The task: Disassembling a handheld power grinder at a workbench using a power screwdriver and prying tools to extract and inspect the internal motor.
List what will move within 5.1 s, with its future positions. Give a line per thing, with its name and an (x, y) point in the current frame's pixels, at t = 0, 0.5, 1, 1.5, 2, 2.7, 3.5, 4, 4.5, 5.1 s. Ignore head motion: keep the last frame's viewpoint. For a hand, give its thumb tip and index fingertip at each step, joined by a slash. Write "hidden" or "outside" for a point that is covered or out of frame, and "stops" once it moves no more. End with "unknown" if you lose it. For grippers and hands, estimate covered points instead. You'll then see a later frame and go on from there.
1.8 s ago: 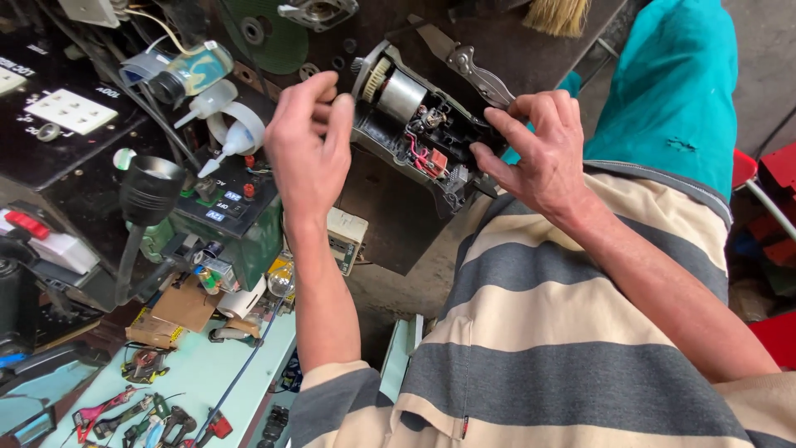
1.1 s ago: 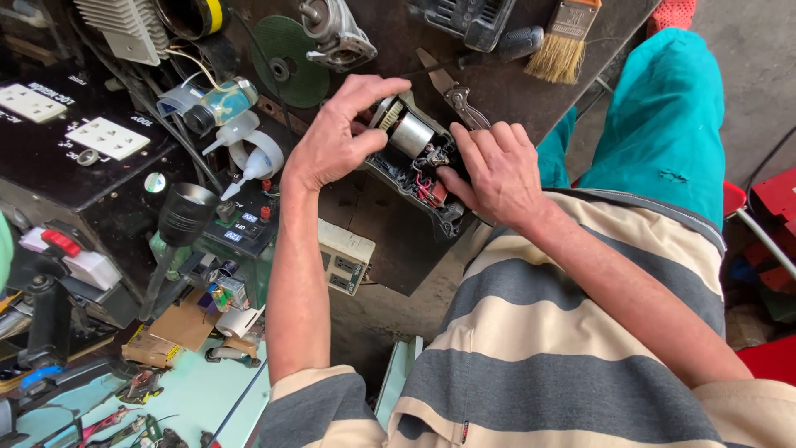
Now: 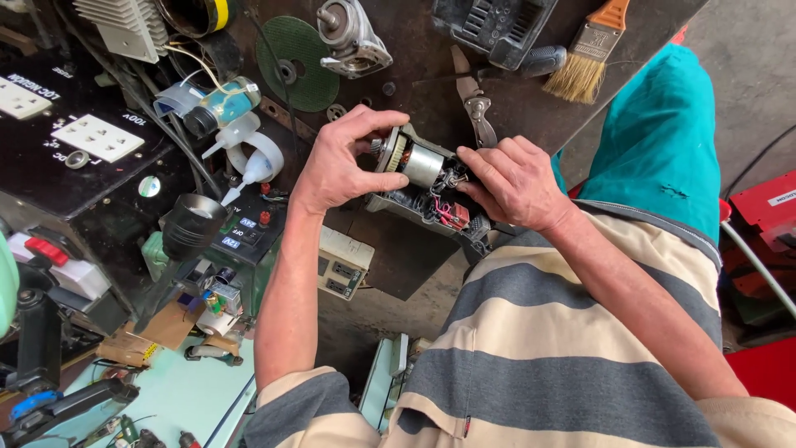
silver motor assembly with fan: (414, 161) (410, 165) (394, 174) (374, 213) (373, 237) (378, 245) (385, 260) stops
empty black grinder housing half: (450, 161) (445, 160) (433, 157) (423, 159) (425, 158) (448, 170) stops
left hand: (412, 183)/(408, 117) (406, 185)/(396, 121) (391, 193)/(381, 140) (374, 228)/(347, 196) (367, 253)/(348, 224) (368, 254)/(347, 230) (367, 261)/(357, 250) (378, 268)/(367, 257) (391, 276)/(363, 260) (386, 273)/(359, 258)
right hand: (459, 182)/(457, 148) (457, 185)/(452, 150) (453, 177)/(450, 145) (451, 178)/(446, 145) (443, 194)/(457, 150) (407, 268)/(407, 214) (424, 273)/(402, 211) (424, 243)/(408, 232) (425, 245)/(414, 235) (416, 245)/(408, 239)

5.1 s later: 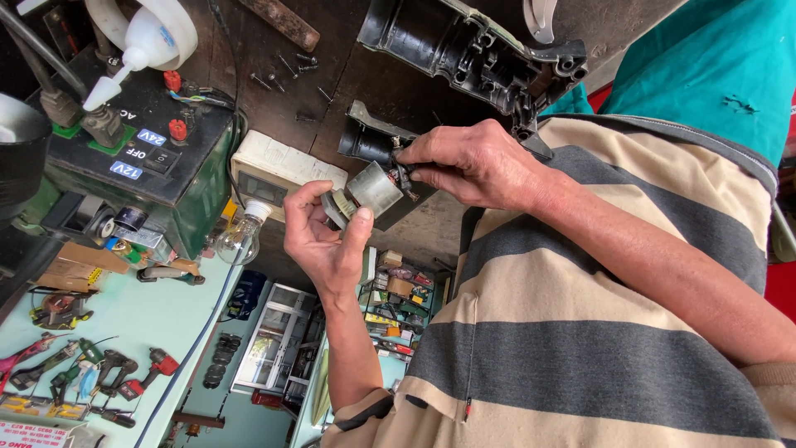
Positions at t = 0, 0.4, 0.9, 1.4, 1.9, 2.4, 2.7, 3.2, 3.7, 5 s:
silver motor assembly with fan: (368, 192) (365, 192) (363, 191) (362, 187) (359, 185) (357, 184) (357, 185) (359, 182) (358, 176) (364, 171)
small black rubber bearing cap: (404, 168) (408, 162) (439, 176) (527, 111) (609, 61) (595, 80) (611, 65) outside outside outside
left hand: (365, 209)/(325, 187) (363, 207)/(326, 186) (356, 205)/(325, 183) (355, 206)/(326, 178) (355, 205)/(326, 179) (352, 199)/(318, 172) (352, 203)/(320, 175) (354, 202)/(322, 173) (351, 198)/(320, 161) (359, 192)/(323, 151)
right hand: (409, 171)/(397, 162) (420, 167)/(406, 152) (451, 186)/(428, 162) (544, 124)/(535, 80) (607, 62)/(602, 37) (588, 86)/(592, 34) (604, 75)/(593, 45) (604, 11)/outside (631, 5)/outside (410, 179)/(392, 144)

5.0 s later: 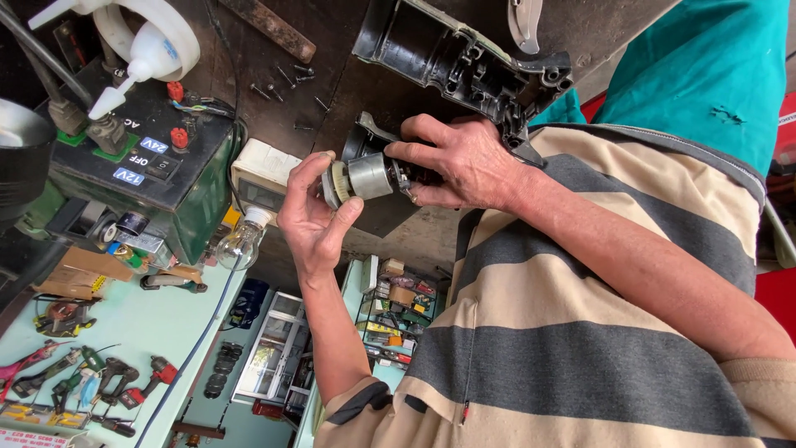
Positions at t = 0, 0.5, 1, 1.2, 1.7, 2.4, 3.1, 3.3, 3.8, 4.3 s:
silver motor assembly with fan: (363, 178) (364, 181) (364, 185) (365, 185) (366, 188) (361, 188) (324, 218) (327, 217) (334, 227) (344, 242)
grinder housing half with wiring: (377, 141) (377, 141) (406, 164) (424, 171) (424, 171) (419, 167) (424, 173) (431, 173) (430, 176) (422, 178)
left hand: (358, 198)/(323, 159) (358, 200)/(322, 165) (357, 201)/(326, 167) (360, 203)/(328, 171) (363, 208)/(328, 184) (354, 205)/(320, 173) (301, 235)/(283, 201) (299, 227)/(302, 196) (329, 250)/(287, 234) (357, 264)/(297, 252)
right hand: (408, 186)/(390, 152) (410, 187)/(386, 151) (440, 190)/(429, 164) (460, 226)/(442, 218) (400, 215)/(395, 211) (402, 200)/(401, 217) (406, 233)/(408, 212) (430, 242)/(429, 211) (481, 220)/(495, 208) (487, 192)/(490, 171)

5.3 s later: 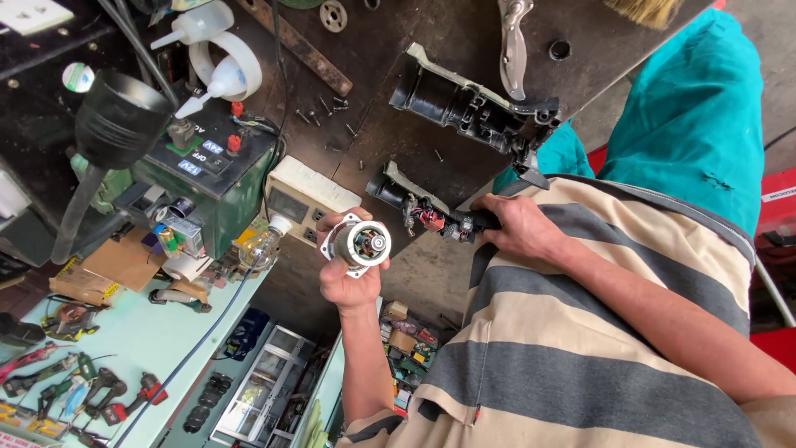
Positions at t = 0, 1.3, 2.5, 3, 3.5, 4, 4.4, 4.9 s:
silver motor assembly with fan: (362, 244) (435, 268) outside outside outside outside outside outside
grinder housing half with wiring: (423, 209) (407, 178) hidden hidden hidden hidden hidden hidden
left hand: (335, 264)/(337, 219) (423, 296)/(411, 246) (735, 3)/outside outside outside outside outside outside
right hand: (481, 236)/(475, 207) (514, 243)/(529, 224) outside outside outside outside outside outside

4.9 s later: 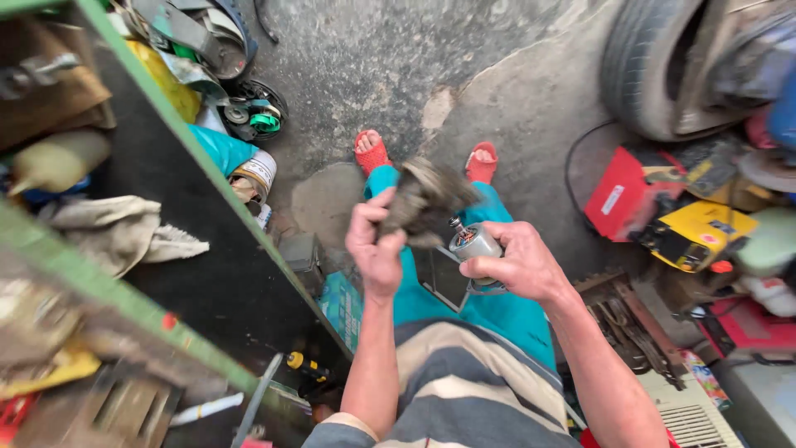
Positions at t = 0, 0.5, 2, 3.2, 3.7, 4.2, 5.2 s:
silver motor assembly with fan: (478, 249) (669, 377) hidden hidden hidden hidden hidden
dirty dark rag: (425, 202) (617, 282) hidden hidden hidden hidden hidden
left hand: (399, 231)/(389, 224) (586, 349)/(598, 318) unknown
right hand: (470, 268)/(478, 261) (652, 415)/(661, 424) unknown

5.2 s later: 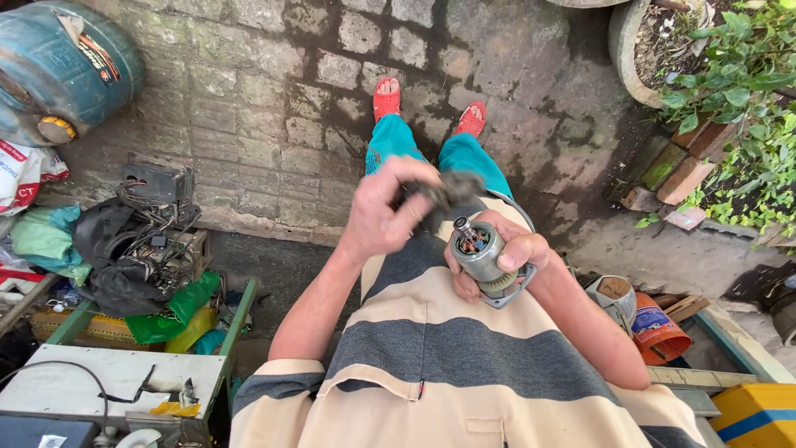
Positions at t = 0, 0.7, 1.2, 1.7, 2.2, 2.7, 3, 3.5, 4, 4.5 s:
silver motor assembly with fan: (485, 255) (479, 215) (427, 198) (393, 170) (396, 197) (391, 205) (386, 208) (389, 217) (387, 217) (360, 162)
dirty dark rag: (445, 195) (441, 164) (396, 141) (429, 160) (363, 162) hidden hidden hidden hidden (394, 147)
left hand: (434, 192)/(436, 181) (463, 240)/(460, 171) (442, 224)/(428, 167) (370, 141)/(408, 140) (417, 225)/(408, 190) (408, 232)/(395, 195) (404, 234)/(388, 196) (405, 242)/(392, 202) (405, 242)/(393, 201) (328, 152)/(363, 136)
right hand: (504, 272)/(460, 264) (484, 242)/(451, 219) (459, 231)/(431, 161) (494, 156)/(472, 145) (445, 173)/(444, 121) (442, 196)/(437, 153) (438, 196)/(426, 177) (420, 207)/(413, 195) stops

